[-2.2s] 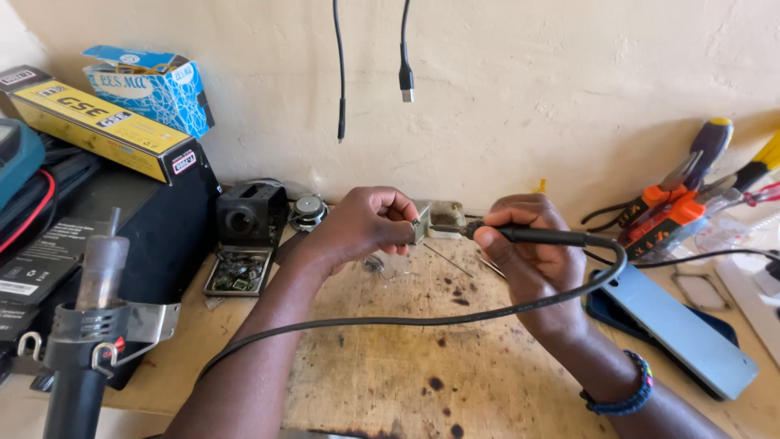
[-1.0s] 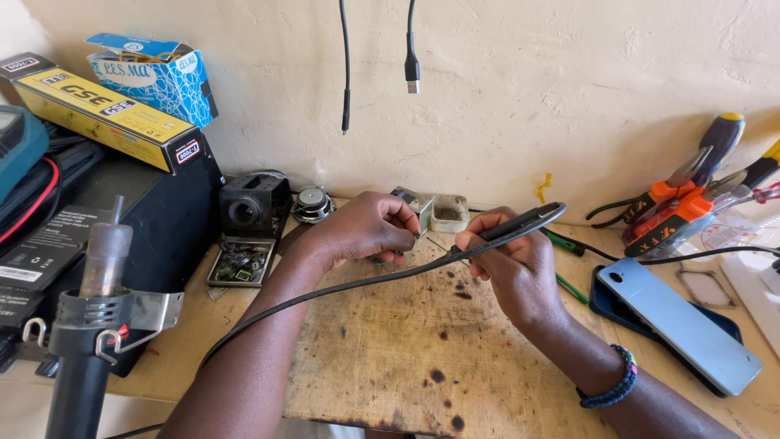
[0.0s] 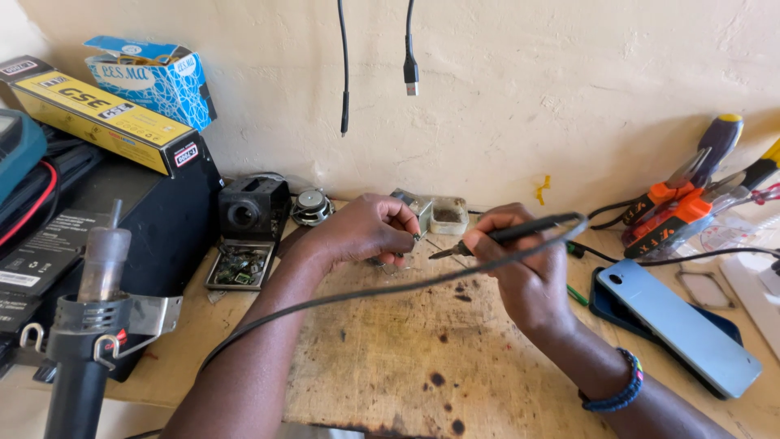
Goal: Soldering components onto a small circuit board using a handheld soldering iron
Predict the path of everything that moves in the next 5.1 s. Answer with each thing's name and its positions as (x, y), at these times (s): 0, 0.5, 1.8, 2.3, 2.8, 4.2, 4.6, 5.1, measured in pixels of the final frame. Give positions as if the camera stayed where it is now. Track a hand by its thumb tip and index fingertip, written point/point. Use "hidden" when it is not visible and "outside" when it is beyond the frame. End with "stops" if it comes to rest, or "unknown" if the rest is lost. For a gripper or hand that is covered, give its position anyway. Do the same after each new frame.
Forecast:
small green circuit board: (416, 238) (419, 233) (421, 233) (421, 230) (423, 230) (420, 230) (420, 230) (423, 223)
left hand: (421, 248)/(416, 237) (416, 243)/(420, 232) (417, 241)/(422, 230) (419, 241)/(422, 230) (417, 241)/(423, 230) (416, 239)/(424, 227) (417, 238)/(424, 226) (420, 231)/(425, 219)
right hand: (473, 229)/(479, 230) (479, 231)/(487, 225) (475, 232)/(481, 227) (476, 231)/(482, 227) (480, 230)/(486, 224) (474, 232)/(482, 223) (473, 232)/(480, 223) (477, 220)/(495, 212)

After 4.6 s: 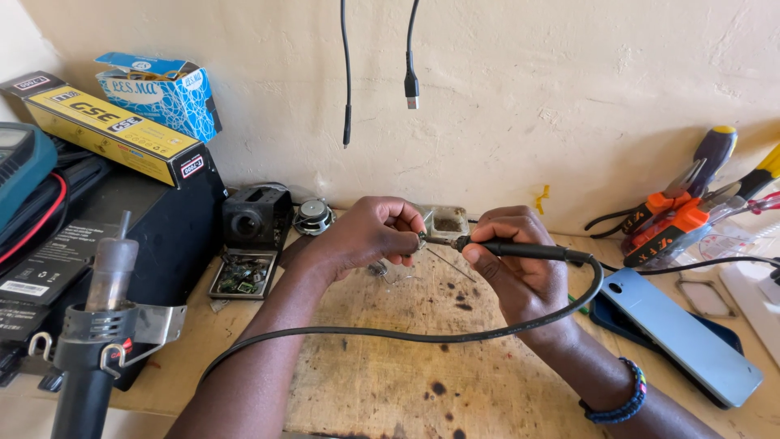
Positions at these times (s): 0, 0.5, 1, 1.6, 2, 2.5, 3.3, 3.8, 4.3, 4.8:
black soldering iron: (497, 248) (509, 240) (489, 234) (494, 227) (492, 228) (493, 227) (510, 218) (512, 216) (493, 220) (496, 222)
small green circuit board: (420, 240) (423, 234) (428, 233) (452, 233) (454, 237) (454, 241) (459, 231) (460, 234) (453, 243) (439, 280)
left hand: (417, 249)/(424, 237) (420, 242)/(425, 230) (429, 234)/(434, 223) (446, 228)/(446, 220) (448, 232)/(448, 226) (445, 236)/(447, 232) (448, 239)/(453, 222) (446, 240)/(452, 223) (444, 245)/(449, 232) (430, 283)/(442, 268)
right hand: (473, 243)/(479, 234) (476, 231)/(494, 223) (466, 246)/(457, 236) (453, 249)/(469, 216) (462, 247)/(466, 218) (467, 246)/(468, 220) (472, 238)/(480, 216) (471, 239)/(480, 216) (460, 241)/(464, 224) (466, 237)/(464, 228)

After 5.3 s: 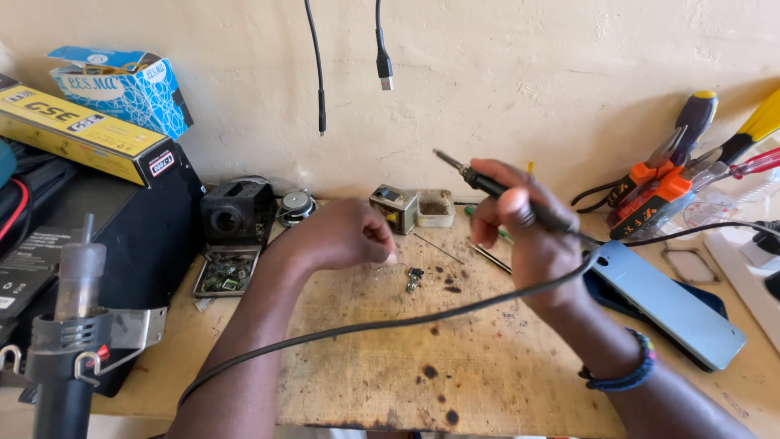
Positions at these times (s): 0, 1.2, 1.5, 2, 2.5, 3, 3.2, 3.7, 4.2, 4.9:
black soldering iron: (497, 190) (477, 229) (473, 238) (467, 243) stops
left hand: (388, 259)/(391, 259) (413, 277)/(393, 276) (405, 285)/(393, 278) (409, 283)/(392, 280) (409, 278)/(392, 279) (410, 280)/(392, 280) (413, 280)/(392, 280) (409, 280)/(391, 282) (407, 277)/(386, 282) (409, 278)/(399, 274)
right hand: (514, 189)/(479, 167) (453, 227)/(455, 227) (447, 238)/(452, 235) (441, 242)/(449, 246) stops

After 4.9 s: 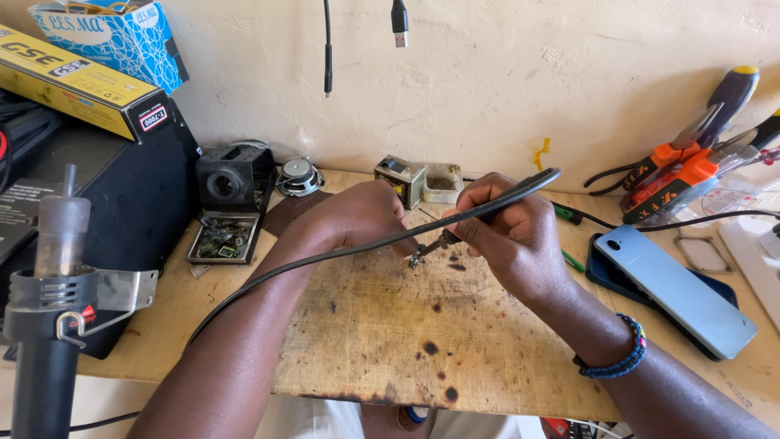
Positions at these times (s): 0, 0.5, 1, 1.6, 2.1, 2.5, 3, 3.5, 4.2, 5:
black soldering iron: (475, 221) (474, 221) (474, 221) (474, 222) (483, 220) (496, 205) (504, 202) (526, 188) (500, 195) (482, 199)
small green circuit board: (417, 255) (417, 255) (417, 255) (417, 255) (417, 255) (417, 255) (420, 256) (421, 210) (405, 178) (408, 179)
left hand: (411, 253)/(401, 249) (412, 252)/(402, 248) (414, 255)/(404, 250) (409, 229)/(392, 228) (401, 229)/(389, 226) (395, 227)/(404, 222) (416, 250)/(424, 248) (414, 208)/(426, 206) (409, 187)/(406, 161) (413, 192)/(409, 161)
right hand: (448, 216)/(457, 220) (447, 215)/(457, 220) (445, 218)/(456, 223) (444, 220)/(453, 225) (451, 214)/(461, 221) (462, 201)/(476, 209) (469, 194)/(481, 204) (494, 176)/(505, 188) (474, 185)/(490, 179) (452, 196)/(463, 183)

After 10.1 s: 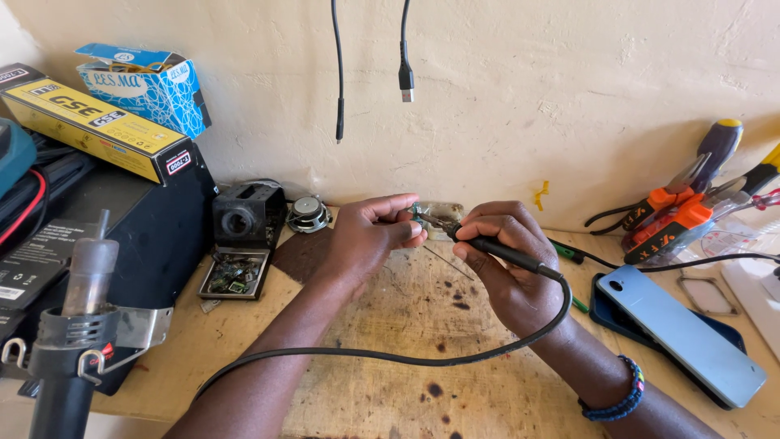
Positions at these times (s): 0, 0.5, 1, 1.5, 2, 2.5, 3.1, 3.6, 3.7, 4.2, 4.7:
black soldering iron: (484, 243) (484, 243) (485, 244) (486, 242) (500, 237) (502, 230) (489, 185) (501, 198) (503, 195) (499, 208) (481, 216)
small green circuit board: (416, 212) (417, 211) (417, 210) (419, 209) (415, 207) (417, 220) (405, 287) (408, 279) (410, 279) (422, 292) (413, 297)
left hand: (420, 227)/(415, 197) (421, 226)/(417, 194) (421, 223)/(419, 192) (420, 224)/(416, 191) (417, 221)/(412, 195) (417, 231)/(419, 204) (413, 276)/(416, 270) (413, 272)/(420, 271) (415, 273)/(423, 272) (415, 289)/(428, 281) (407, 283)/(412, 274)
right hand: (455, 240)/(462, 234) (457, 238)/(463, 232) (456, 238)/(465, 232) (456, 238)/(467, 229) (468, 230)/(481, 222) (478, 226)/(487, 223) (458, 185)/(468, 189) (476, 193)/(483, 197) (480, 191)/(486, 195) (478, 201)/(485, 203) (459, 217)/(465, 215)

